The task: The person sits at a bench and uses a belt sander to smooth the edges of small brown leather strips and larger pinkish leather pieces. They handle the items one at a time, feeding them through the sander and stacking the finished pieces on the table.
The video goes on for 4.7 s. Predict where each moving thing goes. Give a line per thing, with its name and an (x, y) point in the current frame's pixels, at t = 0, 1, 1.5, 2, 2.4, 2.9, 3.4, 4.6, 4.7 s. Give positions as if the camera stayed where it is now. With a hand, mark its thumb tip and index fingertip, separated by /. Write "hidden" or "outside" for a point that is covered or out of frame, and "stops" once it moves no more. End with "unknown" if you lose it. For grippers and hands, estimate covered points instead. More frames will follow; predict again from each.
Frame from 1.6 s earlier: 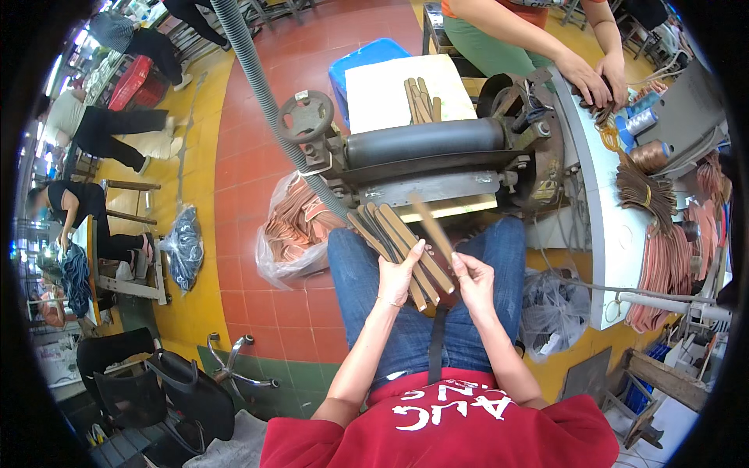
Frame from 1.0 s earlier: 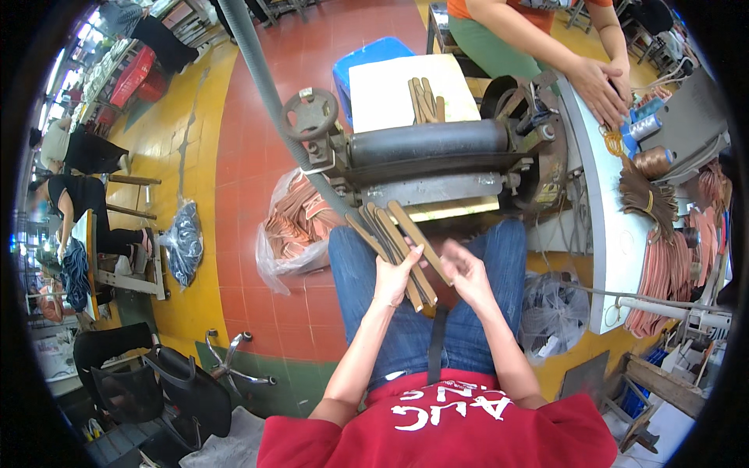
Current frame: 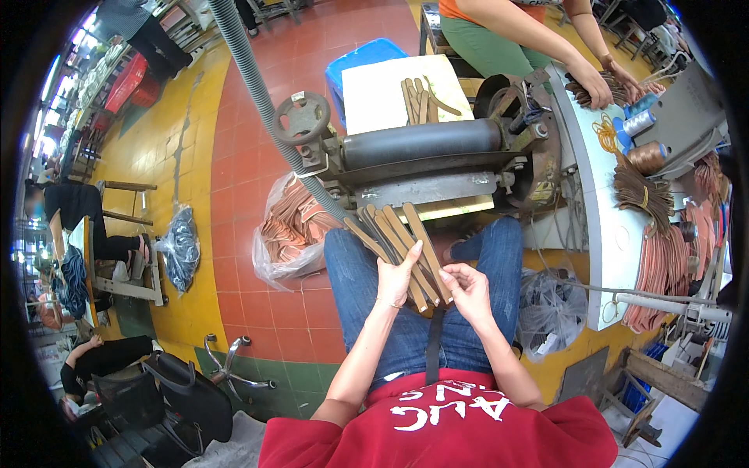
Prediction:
brown leather strip: (426, 250) (423, 241) (438, 179) hidden hidden hidden hidden hidden hidden
brown leather strip: hidden hidden hidden hidden hidden hidden hidden (425, 225) (443, 210)
left hand: (419, 245)/(415, 242) (414, 241)/(413, 234) (400, 243)/(407, 234) (400, 234)/(408, 228) (398, 236)/(408, 228) (396, 236)/(411, 230) (394, 242)/(410, 233) (407, 236)/(411, 232) (402, 235)/(409, 232)
right hand: (444, 272)/(442, 271) (438, 271)/(436, 270) (447, 224)/(451, 228) (449, 243)/(443, 244) (424, 259)/(431, 246) (458, 253)/(448, 255) (451, 231)/(434, 240) (445, 256)/(439, 259) (455, 241)/(446, 243)

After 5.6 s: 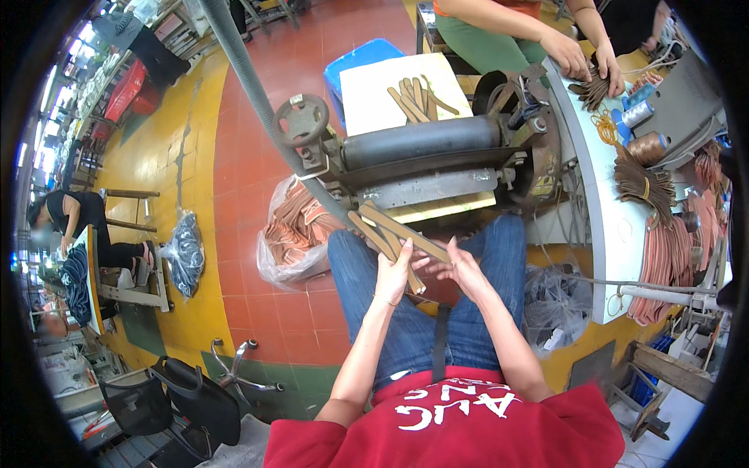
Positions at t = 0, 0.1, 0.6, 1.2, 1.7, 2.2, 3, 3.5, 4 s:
brown leather strip: (406, 234) (419, 238) (447, 201) hidden hidden hidden hidden hidden hidden
brown leather strip: hidden hidden hidden (423, 227) (443, 183) hidden hidden hidden hidden
brown leather strip: hidden hidden hidden (400, 249) (396, 258) (443, 218) (369, 111) stops
bundle of brown leather strips: (417, 102) (417, 102) (417, 102) (417, 102) (417, 102) (417, 102) (417, 102) (417, 102) (433, 120)
left hand: (410, 240)/(416, 240) (417, 242)/(425, 243) (417, 238)/(425, 233) (414, 236)/(429, 226) (400, 242)/(419, 230) (425, 249)/(433, 237) (428, 272)/(424, 265) (416, 262)/(421, 259) (411, 263)/(417, 258)
right hand: (450, 239)/(435, 243) (443, 264)/(436, 265) (453, 219)/(441, 222) (444, 258)/(443, 252) (448, 211)/(467, 207) (460, 247)/(451, 252) (434, 295)/(433, 284) (413, 95)/(430, 72) (409, 70)/(411, 96)

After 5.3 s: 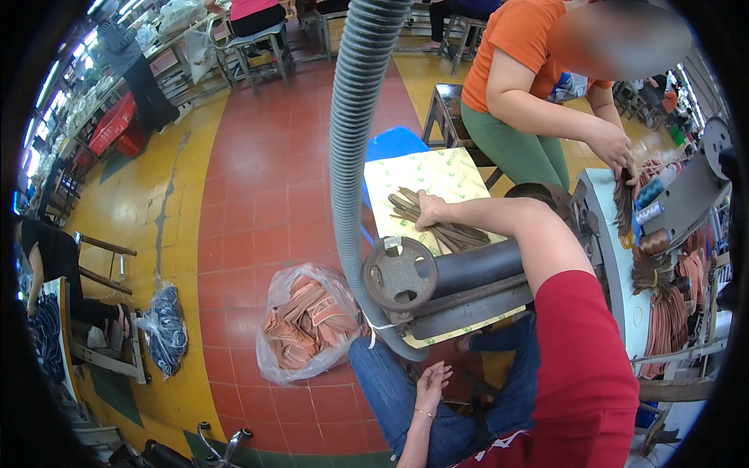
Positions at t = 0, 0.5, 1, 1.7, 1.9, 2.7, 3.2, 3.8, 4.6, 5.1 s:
bundle of brown leather strips: (438, 221) (443, 186) (546, 355) (526, 412) (529, 423) (529, 415) (530, 420) (522, 414) (527, 419) (519, 416)
left hand: (441, 369)/(444, 362) (442, 366)/(444, 359) (501, 419)/(479, 326) (535, 431)/(534, 419) (532, 439)/(538, 418) (539, 438)/(540, 403) (529, 450)/(545, 419) (541, 440)/(546, 416) (538, 437)/(540, 420) (522, 418)/(529, 408)
right hand: (421, 231)/(425, 198) (422, 187)/(424, 151) (548, 371)/(532, 271) (541, 411)/(552, 383) (563, 411)/(566, 399) (550, 423)/(562, 391) (550, 421)/(552, 392) (561, 421)/(555, 383) (550, 432)/(553, 407) (545, 432)/(557, 400)

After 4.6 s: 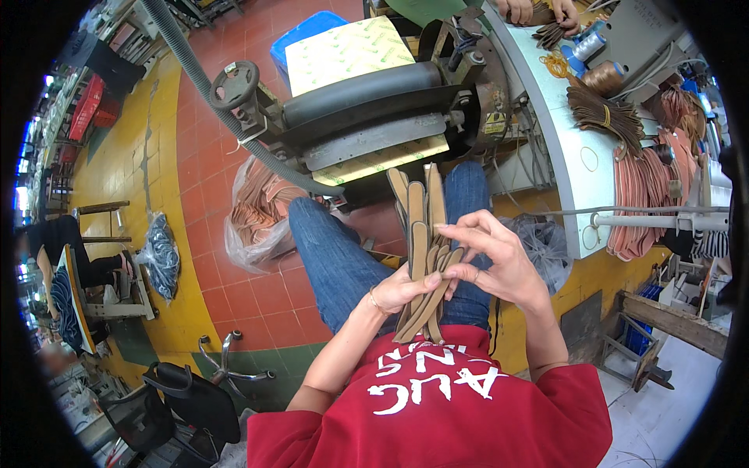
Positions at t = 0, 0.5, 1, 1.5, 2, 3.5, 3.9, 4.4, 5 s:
bundle of brown leather strips: (423, 255) (422, 256) (426, 256) (422, 254) (425, 251) (393, 226) (358, 218) (424, 197) (406, 237)
stack of brown leather strips: hidden hidden hidden hidden hidden (477, 322) (515, 195) (485, 287) (442, 268)
left hand: (435, 282)/(455, 269) (426, 259)/(449, 257) (424, 247)/(455, 268) (418, 242)/(453, 254) (433, 258)/(454, 259) (415, 245)/(430, 220) (379, 220)/(383, 207) (439, 260)/(448, 231) (448, 271)/(452, 244)
right hand: (450, 276)/(440, 232) (447, 278)/(455, 230) (444, 268)/(443, 216) (463, 301)/(464, 274) (455, 278)/(448, 237) (534, 301)/(516, 272) (570, 176)/(564, 147) (517, 244)/(487, 203) (456, 228)/(443, 175)

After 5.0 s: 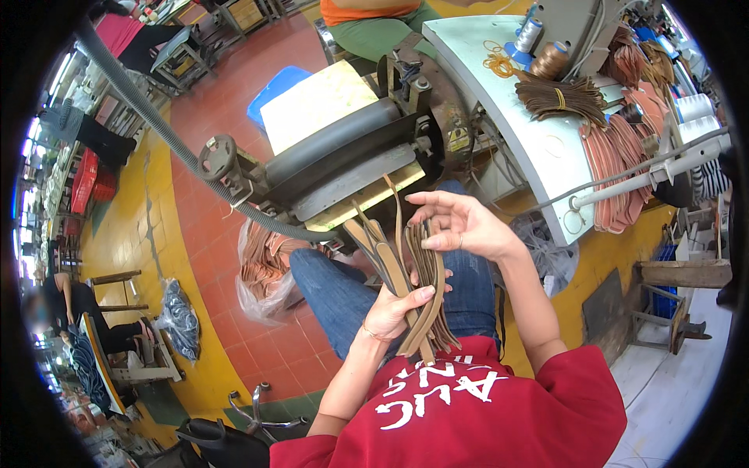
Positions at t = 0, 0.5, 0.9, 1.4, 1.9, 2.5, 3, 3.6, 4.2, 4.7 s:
bundle of brown leather strips: (390, 264) (382, 265) (383, 266) (384, 271) (389, 264) (408, 268) (387, 264) (348, 271) (360, 250) (362, 243)
stack of brown leather strips: (428, 287) (419, 282) (417, 281) (416, 285) (421, 287) (436, 313) (480, 264) (486, 73) (484, 66) (475, 57)
left hand: (432, 288)/(436, 263) (416, 273)/(416, 256) (410, 284)/(419, 261) (401, 277)/(416, 258) (418, 302)/(434, 270) (432, 317)/(451, 280) (402, 259)/(406, 261) (368, 265)/(368, 269) (387, 251)/(385, 257) (390, 251)/(392, 247)
right hand: (429, 247)/(411, 202) (426, 257)/(425, 196) (418, 246)/(412, 214) (492, 305)/(488, 276) (490, 316)/(482, 295) (458, 299)/(425, 262) (522, 245)/(506, 203) (496, 38)/(493, 35) (483, 38)/(484, 22) (456, 130)/(449, 124)

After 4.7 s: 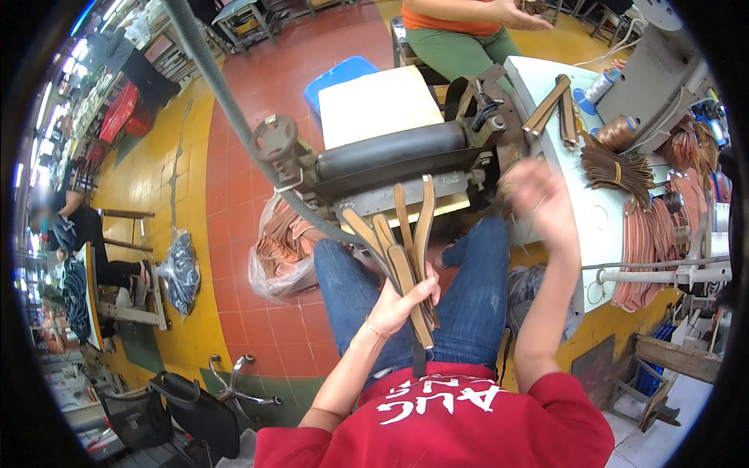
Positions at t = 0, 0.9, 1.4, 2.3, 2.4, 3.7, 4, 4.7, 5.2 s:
bundle of brown leather strips: (403, 264) (382, 278) (371, 284) (368, 304) (414, 309) (374, 261) (409, 272) (419, 287) (410, 282)
few brown leather strips: hidden hidden (427, 270) (507, 268) (448, 287) (488, 297) (445, 352) (429, 346) (435, 336)
left hand: (429, 279)/(429, 275) (395, 264)/(398, 243) (396, 268)/(400, 257) (401, 275)/(396, 261) (420, 291)/(421, 270) (401, 270)/(415, 265) (422, 279)/(446, 282) (429, 300)/(456, 303) (431, 293)/(435, 318)
right hand: (523, 183)/(515, 172) (433, 309)/(438, 296) (487, 290)/(481, 281) (513, 264)/(517, 260) (462, 285)/(466, 272) (509, 290)/(499, 282) (465, 351)/(449, 337) (461, 318)/(459, 305) (470, 311)/(472, 303)

